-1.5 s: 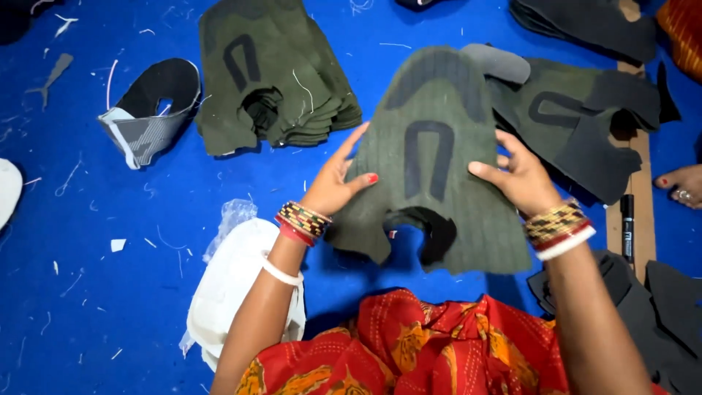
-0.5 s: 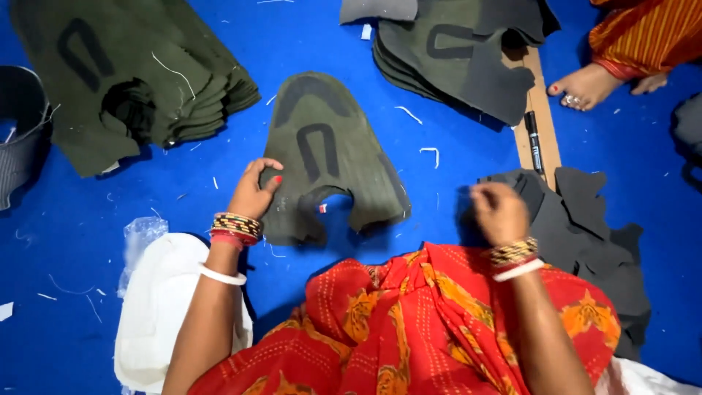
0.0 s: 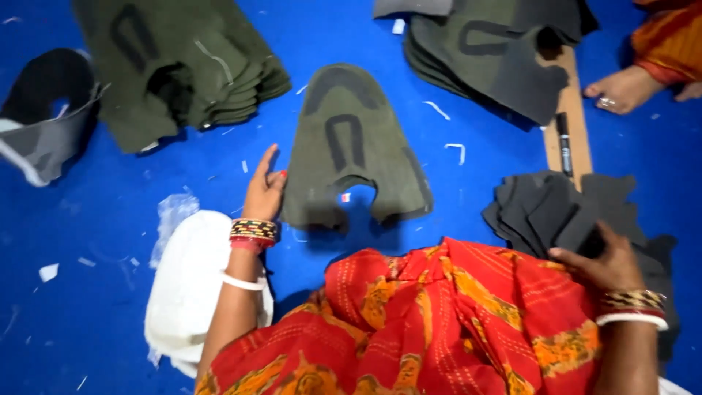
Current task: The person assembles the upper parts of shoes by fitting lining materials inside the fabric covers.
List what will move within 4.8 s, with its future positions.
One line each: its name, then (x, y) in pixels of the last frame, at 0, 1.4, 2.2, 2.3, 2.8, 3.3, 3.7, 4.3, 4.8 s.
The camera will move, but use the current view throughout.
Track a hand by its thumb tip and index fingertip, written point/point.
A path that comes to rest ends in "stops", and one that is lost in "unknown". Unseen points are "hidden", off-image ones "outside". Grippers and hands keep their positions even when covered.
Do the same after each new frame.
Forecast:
dark grey lining piece: (581, 225) (412, 198) (443, 198) (429, 187) (428, 185) (438, 181) (435, 186) (400, 189) (395, 192)
left hand: (284, 175)/(280, 151) (373, 184)/(368, 176) (365, 191)/(356, 145) (361, 192)/(345, 148) (330, 157)/(302, 132) (213, 188)/(233, 164) (241, 174)/(240, 157) (380, 240)/(364, 202) (379, 236)/(375, 226)
right hand: (557, 257)/(603, 224) (435, 229)/(436, 221) (461, 221)/(469, 212) (447, 213)/(453, 205) (442, 210)/(447, 203) (450, 213)/(456, 205) (450, 217)/(456, 208) (425, 210)/(429, 199) (421, 209)/(426, 198)

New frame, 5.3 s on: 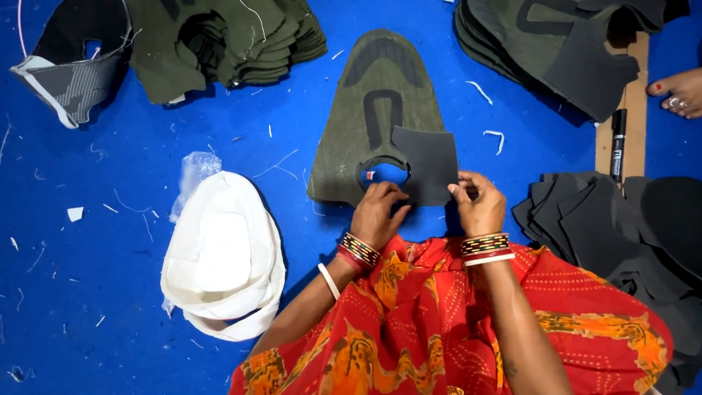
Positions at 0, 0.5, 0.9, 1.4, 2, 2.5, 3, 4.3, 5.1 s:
light grey toe piece: hidden hidden hidden hidden hidden hidden hidden (441, 21) outside
left hand: (407, 207)/(405, 198) (413, 168)/(409, 134) (422, 170)/(397, 130) (373, 162)/(368, 134) (325, 174)/(320, 167) (320, 167)/(317, 156) (323, 164)/(317, 154) (368, 171)/(356, 129) (379, 173)/(368, 129)
right hand: (451, 186)/(460, 174) (411, 163)/(425, 125) (537, 219)/(560, 187) (651, 268)/(664, 263) (366, 195)/(365, 187) (364, 194)/(365, 188) (364, 195)/(365, 189) (461, 112)/(469, 114) outside

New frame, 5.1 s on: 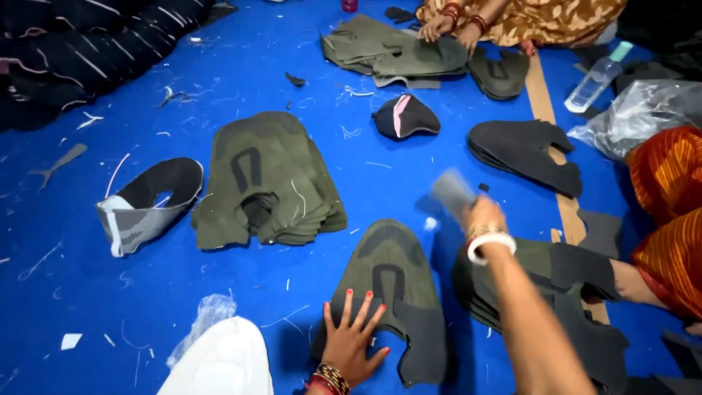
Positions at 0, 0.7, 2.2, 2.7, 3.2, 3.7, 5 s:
olive green shoe upper: hidden hidden hidden hidden (492, 99) (492, 99) (321, 325)
light grey toe piece: (453, 195) outside stops
stack of white shoe uppers: (219, 365) (219, 365) (219, 365) (219, 365) outside outside outside
left hand: (389, 353)/(383, 306) (383, 327)/(379, 298) (358, 334)/(346, 296) (319, 324)/(303, 295) (228, 346)/(218, 323) (251, 345)/(251, 322) (208, 338)/(260, 300)
right hand: (471, 206)/(482, 203) (264, 356)/(254, 318) (398, 357)/(421, 321) (453, 292)/(453, 280) (466, 238)/(469, 233) (452, 204)/(452, 215) (390, 265)/(377, 244)

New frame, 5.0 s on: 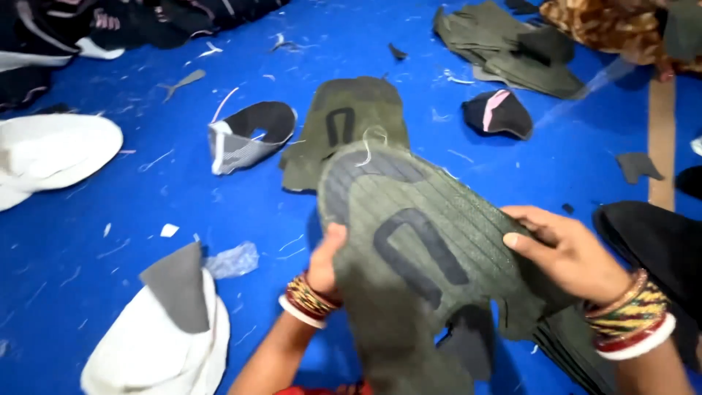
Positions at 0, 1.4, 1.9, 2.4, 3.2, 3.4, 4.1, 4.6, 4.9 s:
olive green shoe upper with loose thread: hidden (453, 222) (508, 227) (507, 276) (505, 350) (498, 375) (518, 279) (479, 282) (479, 280)
olive green shoe upper: (422, 261) (438, 225) (391, 242) (319, 242) (317, 235) stops
left hand: (338, 224)/(381, 217) (437, 308)/(407, 229) (320, 230)/(344, 218) (298, 222)/(245, 206) (474, 361)/(512, 327) (470, 373)/(503, 348) (463, 271)/(462, 231) (449, 276)/(449, 258) (433, 275)/(443, 257)
right hand: (518, 238)/(512, 214) (437, 281)/(443, 273) (573, 245)/(564, 243) unknown

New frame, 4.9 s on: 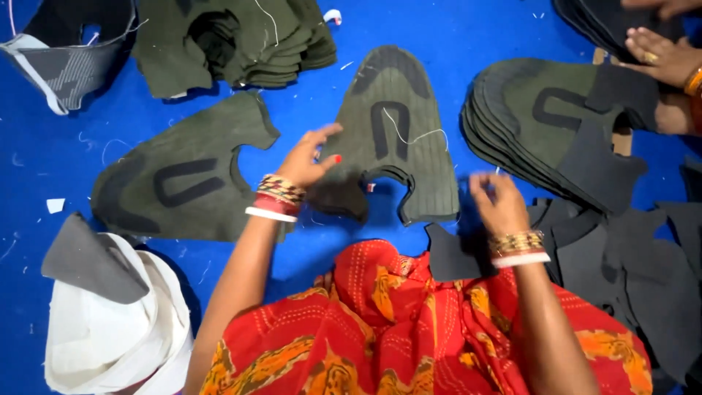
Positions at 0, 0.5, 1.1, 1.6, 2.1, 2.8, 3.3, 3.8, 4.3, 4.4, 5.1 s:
dark grey lining piece: (461, 255) (479, 256) (446, 195) (441, 188) (436, 190) (433, 186) (443, 189) stops
dark grey lining piece: hidden hidden hidden hidden hidden hidden hidden hidden (616, 258) (606, 265) (378, 180)
left hand: (337, 156)/(338, 132) (368, 197)/(372, 181) (411, 213)/(412, 199) (411, 231)/(409, 195) (411, 230)/(408, 205) (410, 230)/(406, 216) (404, 230)/(403, 211) (390, 220)/(392, 203) (409, 229)/(416, 212) (427, 245)/(436, 226) (353, 190)/(351, 180)
right hand: (469, 190)/(474, 180) (504, 261)/(524, 255) (461, 216)/(463, 206) (463, 205)/(466, 189) (452, 205)/(457, 188) (452, 205)/(462, 189) (396, 181)/(406, 144) (546, 248)/(593, 233) (581, 270)/(652, 263) (579, 268)/(638, 271) (412, 233)/(420, 211)

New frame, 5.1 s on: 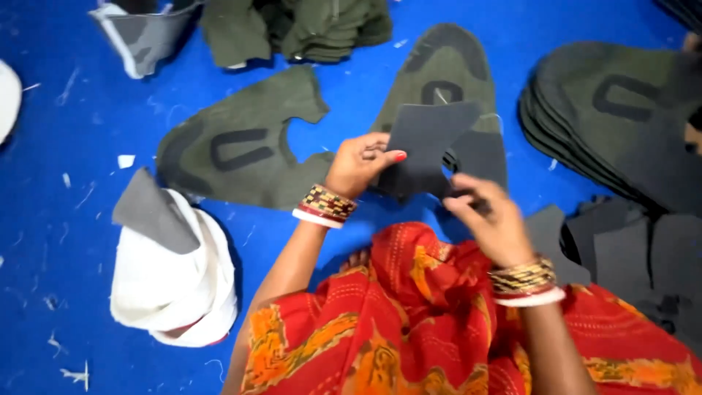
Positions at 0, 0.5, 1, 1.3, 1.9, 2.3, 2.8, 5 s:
dark grey lining piece: (428, 146) (406, 152) (401, 154) (399, 157) (397, 155) (399, 156) (376, 154) (376, 154)
left hand: (400, 156)/(398, 147) (380, 152)/(373, 142) (382, 155)/(374, 145) (382, 157)/(374, 144) (384, 156)/(375, 143) (384, 156)/(374, 131) (417, 147)/(409, 110) (180, 159)/(147, 148)
right hand: (458, 204)/(469, 182) (415, 191)/(416, 188) (419, 190)/(421, 185) (418, 191)/(421, 186) (415, 189)/(418, 184) (416, 187)/(429, 189) (441, 209)/(446, 204) unknown

